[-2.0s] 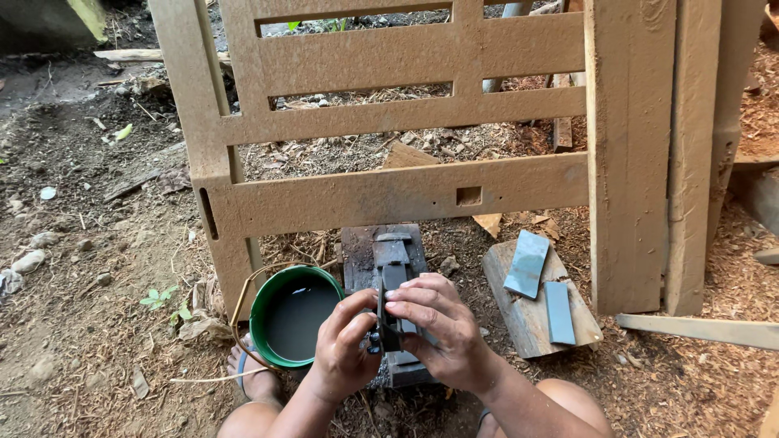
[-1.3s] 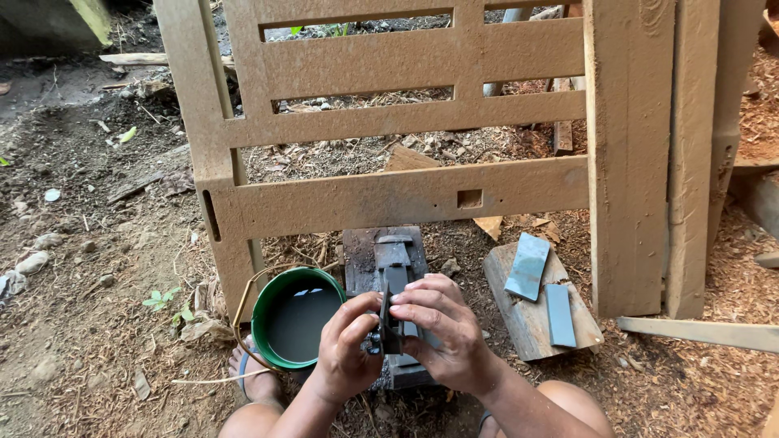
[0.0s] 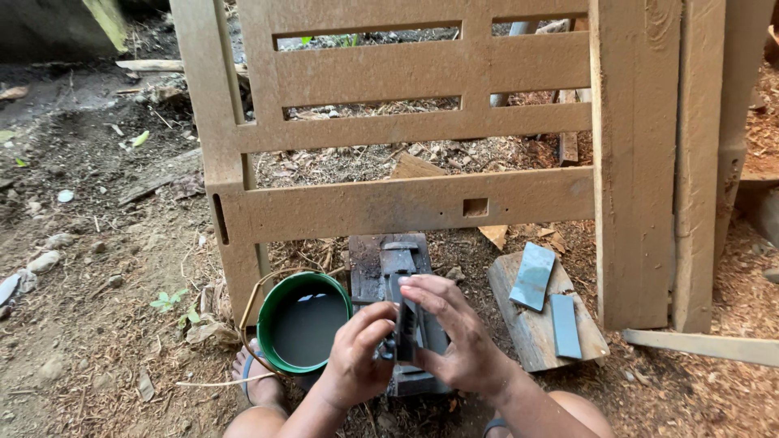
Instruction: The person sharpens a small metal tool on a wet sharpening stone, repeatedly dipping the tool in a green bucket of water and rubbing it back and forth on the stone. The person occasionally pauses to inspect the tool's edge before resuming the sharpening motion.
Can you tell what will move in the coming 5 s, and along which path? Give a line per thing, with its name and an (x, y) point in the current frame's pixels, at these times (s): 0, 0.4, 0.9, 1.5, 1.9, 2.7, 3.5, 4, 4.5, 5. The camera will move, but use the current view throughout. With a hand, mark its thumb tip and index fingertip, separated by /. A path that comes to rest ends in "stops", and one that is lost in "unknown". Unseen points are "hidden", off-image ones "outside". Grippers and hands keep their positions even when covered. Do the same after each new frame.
small metal blade in a sharpening holder: (399, 331) (416, 330) (415, 321) (421, 323) (417, 328) (407, 322) (354, 305) (334, 299) (390, 313) (388, 278)
left hand: (400, 349)/(402, 325) (388, 343)/(389, 316) (408, 341)/(410, 318) (409, 342)/(411, 316) (405, 346)/(409, 317) (398, 337)/(394, 305) (303, 326)/(312, 310) (325, 325)/(335, 308) (375, 327)/(384, 318) (369, 298)/(379, 286)
right hand: (401, 353)/(405, 294) (414, 350)/(413, 297) (411, 340)/(414, 286) (415, 346)/(418, 292) (413, 348)/(420, 294) (405, 347)/(414, 284) (433, 316)/(436, 278) (410, 369)/(403, 322) (406, 373)/(402, 325) (399, 375)/(397, 321)

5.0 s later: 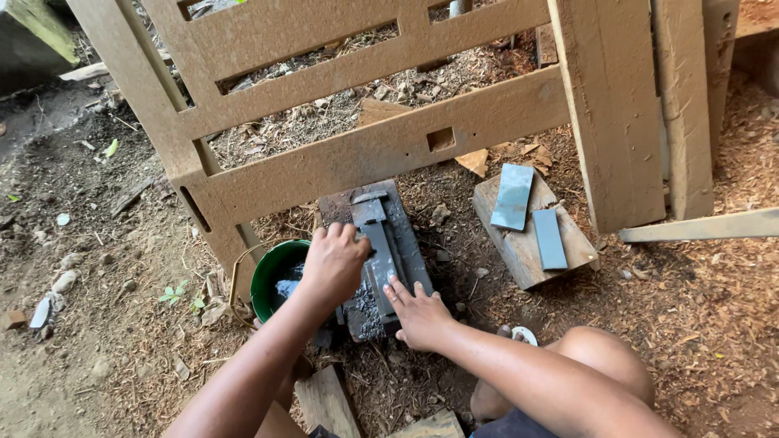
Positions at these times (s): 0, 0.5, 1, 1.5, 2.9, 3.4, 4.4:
small metal blade in a sharpening holder: (363, 247) (362, 269) (384, 287) (397, 302) (394, 316) (378, 270) (399, 318)
left hand: (346, 271)/(355, 257) (353, 281)/(359, 250) (376, 305)/(389, 285) (391, 314)/(382, 294) (389, 302)/(371, 291) (386, 294)/(369, 284) (403, 307)/(389, 289)
right hand: (399, 337)/(388, 285) (388, 312)/(395, 270) (426, 352)/(421, 315) (414, 313)/(412, 294) (395, 295)/(394, 281) (396, 286)/(396, 273) (407, 302)/(399, 289)

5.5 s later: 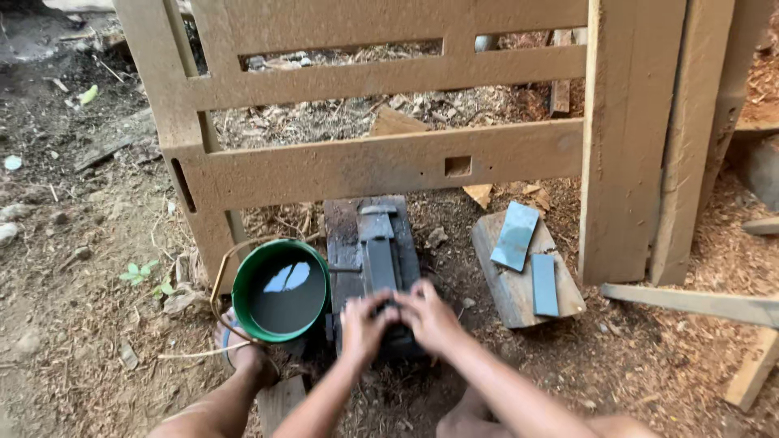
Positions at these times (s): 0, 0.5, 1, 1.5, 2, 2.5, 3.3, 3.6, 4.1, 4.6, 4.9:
small metal blade in a sharpening holder: (389, 308) (393, 317) (383, 277) (385, 292) (391, 333) (378, 290) (372, 282) (383, 316) (369, 275) (374, 293) (371, 280)
left hand: (397, 309)/(390, 287) (395, 315)/(387, 294) (391, 305)/(384, 286) (389, 307)/(379, 287) (386, 321)/(373, 299) (376, 307)/(364, 294) (373, 302)/(356, 292) (383, 315)/(364, 303) (375, 301)/(358, 292) (379, 308)/(361, 298) (375, 303)/(358, 294)
right hand: (398, 312)/(391, 295) (401, 313)/(393, 296) (400, 301)/(393, 284) (399, 305)/(394, 286) (401, 319)/(401, 298) (393, 299)/(391, 284) (388, 293)/(387, 277) (389, 303)/(388, 289) (391, 294)/(390, 280) (389, 302)/(388, 287) (387, 294)/(388, 280)

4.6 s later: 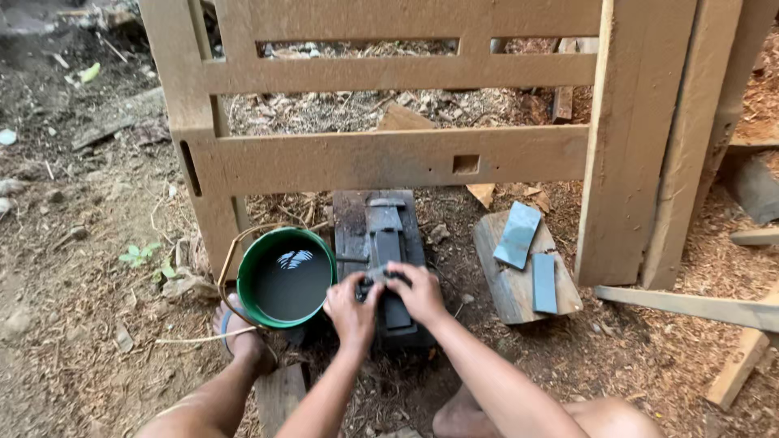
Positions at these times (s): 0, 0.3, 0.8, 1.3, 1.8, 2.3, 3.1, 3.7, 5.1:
small metal blade in a sharpening holder: (380, 280) (377, 267) (386, 294) (393, 328) (389, 289) (388, 258) (389, 257) (395, 311) (388, 284)
left hand: (384, 295)/(367, 285) (379, 290)/(363, 280) (387, 304)/(378, 288) (397, 315)/(388, 295) (396, 297)/(390, 280) (391, 285)/(385, 267) (389, 277)/(382, 259) (398, 304)/(393, 283) (386, 298)/(375, 279)
right hand: (394, 290)/(394, 275) (392, 282)/(394, 268) (396, 302)/(398, 285) (398, 313)/(391, 297) (402, 295)/(396, 280) (404, 284)/(396, 268) (401, 276)/(396, 258) (403, 308)/(398, 291) (401, 302)/(405, 287)

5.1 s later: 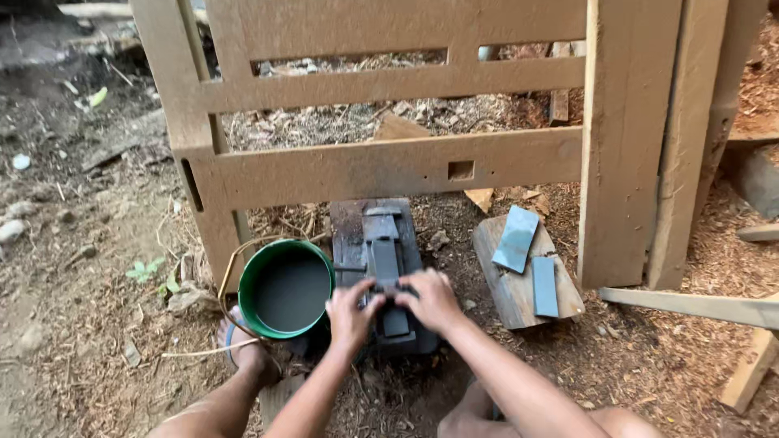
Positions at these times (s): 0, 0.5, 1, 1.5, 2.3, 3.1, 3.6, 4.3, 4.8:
small metal blade in a sharpening holder: (386, 291) (389, 329) (377, 291) (373, 268) (376, 266) (377, 274) (383, 315) (382, 286) (395, 318)
left hand: (385, 305)/(373, 286) (384, 319)/(370, 302) (377, 303)/(361, 291) (377, 295)/(359, 283) (379, 288)/(364, 278) (380, 297)/(363, 286) (384, 316)/(367, 302) (383, 305)/(370, 288) (395, 314)/(385, 293)
right hand: (399, 309)/(403, 294) (394, 315)/(396, 303) (389, 295)/(388, 285) (387, 288)/(390, 277) (388, 283)/(390, 271) (389, 288)/(390, 279) (392, 309)/(394, 297) (396, 299)/(399, 289) (404, 311)/(407, 301)

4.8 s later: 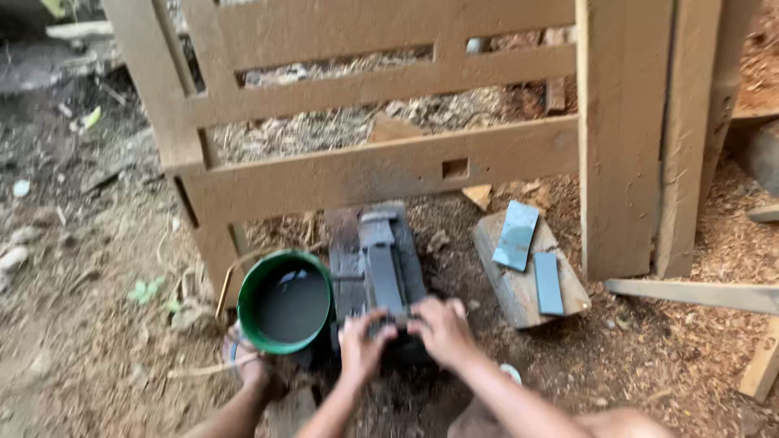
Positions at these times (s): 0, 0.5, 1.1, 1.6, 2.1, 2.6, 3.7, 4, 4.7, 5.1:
small metal blade in a sharpening holder: (396, 320) (398, 318) (389, 283) (397, 319) (396, 320) (387, 280) (388, 334) (388, 341) (381, 294) (382, 295)
left hand: (395, 316)/(385, 295) (398, 321)/(388, 302) (386, 301)/(376, 283) (394, 319)/(382, 298) (393, 327)/(383, 304) (384, 306)/(375, 287) (386, 334)/(370, 316) (386, 329)/(369, 315) (384, 311)/(369, 300) (385, 312)/(370, 300)
right hand: (405, 313)/(407, 302) (406, 308)/(407, 301) (404, 297)/(406, 290) (406, 313)/(408, 302) (403, 317)/(408, 307) (400, 294)/(406, 286) (395, 322)/(394, 310) (392, 324)/(395, 311) (394, 306)/(398, 294) (395, 310)/(399, 298)

